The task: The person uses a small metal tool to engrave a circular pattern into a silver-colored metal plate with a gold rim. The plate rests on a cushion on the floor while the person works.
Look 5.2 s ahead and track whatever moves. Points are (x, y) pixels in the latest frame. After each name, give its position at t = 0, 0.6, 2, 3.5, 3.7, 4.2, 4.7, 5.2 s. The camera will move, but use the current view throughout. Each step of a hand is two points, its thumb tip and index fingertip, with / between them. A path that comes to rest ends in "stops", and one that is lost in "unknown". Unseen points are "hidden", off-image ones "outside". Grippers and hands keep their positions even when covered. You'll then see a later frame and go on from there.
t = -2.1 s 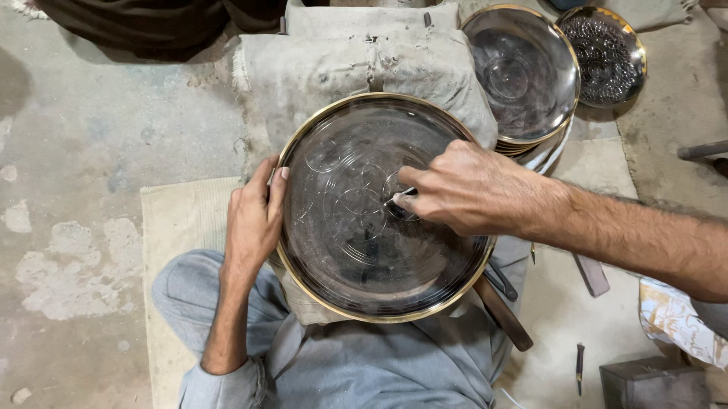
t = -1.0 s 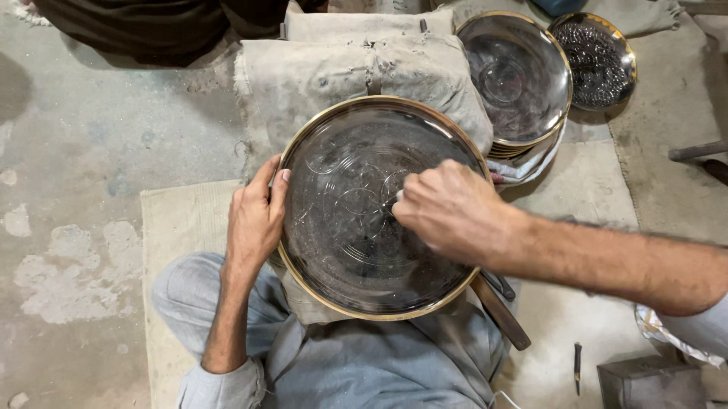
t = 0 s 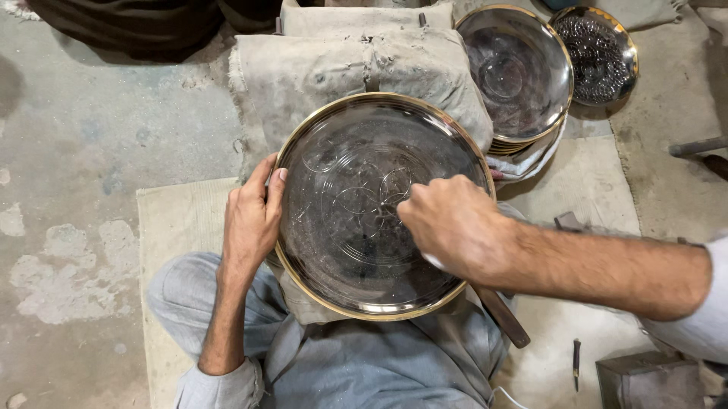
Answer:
small metal engraving tool: hidden hidden hidden hidden hidden (409, 214) (402, 209) (395, 204)
left hand: (281, 172)/(275, 155) (282, 169)/(276, 152) (279, 171)/(273, 153) (278, 205)/(274, 184) stops
right hand: (430, 224)/(444, 225) (394, 217)/(400, 216) (408, 212)/(404, 209) (404, 221)/(408, 214) (399, 239)/(406, 230) (422, 247)/(435, 236) (408, 241)/(428, 237) (397, 203)/(396, 196)

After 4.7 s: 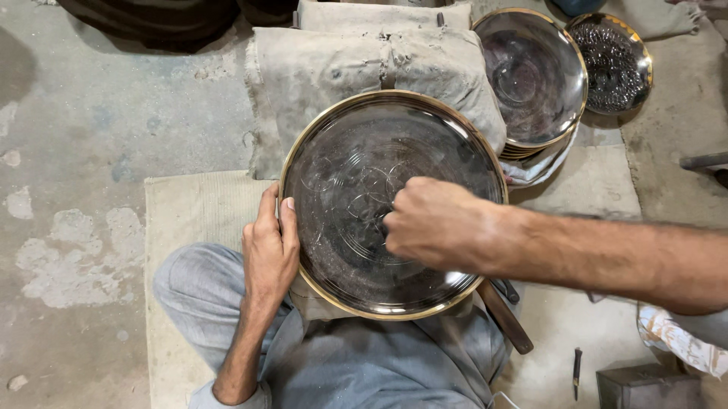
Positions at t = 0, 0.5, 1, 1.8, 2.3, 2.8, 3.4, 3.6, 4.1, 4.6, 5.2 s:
small metal engraving tool: (411, 209) (404, 204) (397, 198) (409, 196) (426, 202) (405, 208) (403, 206) (404, 206) (382, 217) hidden hidden
left hand: (287, 201)/(282, 179) (287, 201)/(280, 180) (283, 198)/(281, 181) (286, 209)/(283, 212) (387, 222)/(387, 194) (401, 223)/(403, 209) (403, 222)/(404, 206) (404, 222)/(407, 207) (394, 223)/(402, 213) (381, 232)/(398, 213) (401, 228)/(409, 213)
right hand: (415, 241)/(436, 238) (406, 202)/(405, 196) (418, 189)/(419, 182) (418, 192)/(451, 197) (436, 213)/(416, 199) (412, 221)/(400, 198) (410, 222)/(400, 196) (409, 217)/(403, 195) (390, 224)/(394, 169) (381, 238)/(397, 187) (410, 223)/(415, 207)

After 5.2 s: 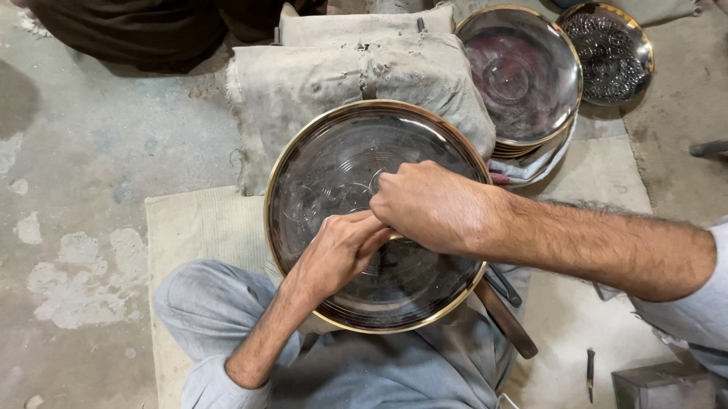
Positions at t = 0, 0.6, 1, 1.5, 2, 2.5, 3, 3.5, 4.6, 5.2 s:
small metal engraving tool: hidden hidden hidden hidden (406, 207) (416, 209) hidden hidden (423, 196) (402, 219)
left hand: (394, 236)/(401, 220) (380, 239)/(379, 230) (364, 246)/(359, 243) (371, 246)/(370, 233) (280, 191)/(274, 172) (280, 193)/(275, 176) (378, 248)/(385, 231) (390, 237)/(390, 233) (276, 210)/(268, 229) (397, 233)/(395, 208)
right hand: (403, 230)/(407, 214) (384, 218)/(387, 214) (377, 239)/(383, 237) (411, 235)/(419, 227) (432, 229)/(404, 199) (427, 241)/(411, 204) (399, 243)/(407, 242) (406, 225)/(396, 220) (433, 216)/(418, 190) (418, 214)/(379, 213)

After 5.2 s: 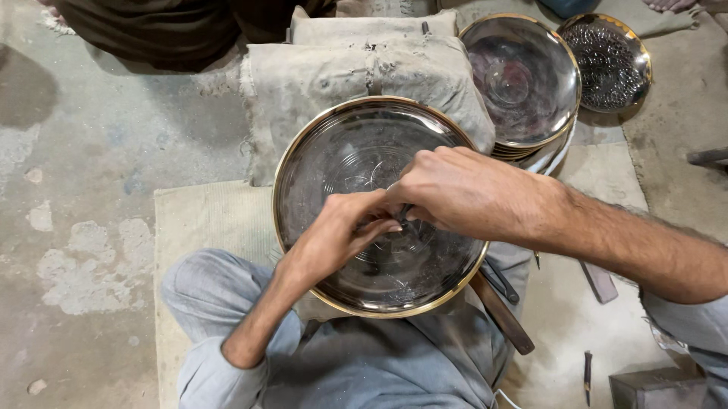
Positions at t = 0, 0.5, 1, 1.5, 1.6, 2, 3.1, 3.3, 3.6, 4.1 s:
left hand: (399, 226)/(397, 202) (400, 224)/(399, 206) (399, 225)/(398, 209) (398, 228)/(399, 211) (384, 222)/(386, 196) (375, 231)/(369, 218) (390, 233)/(395, 220) (384, 236)/(400, 223) (376, 240)/(383, 233) (360, 252)/(363, 233)
right hand: (419, 207)/(382, 206) (410, 211)/(400, 206) (409, 211)/(399, 208) (411, 211)/(401, 208) (405, 217)/(398, 217) (399, 226)/(399, 215) (424, 218)/(406, 207) (423, 221)/(408, 210) (395, 221)/(391, 215) (367, 235)/(368, 229)

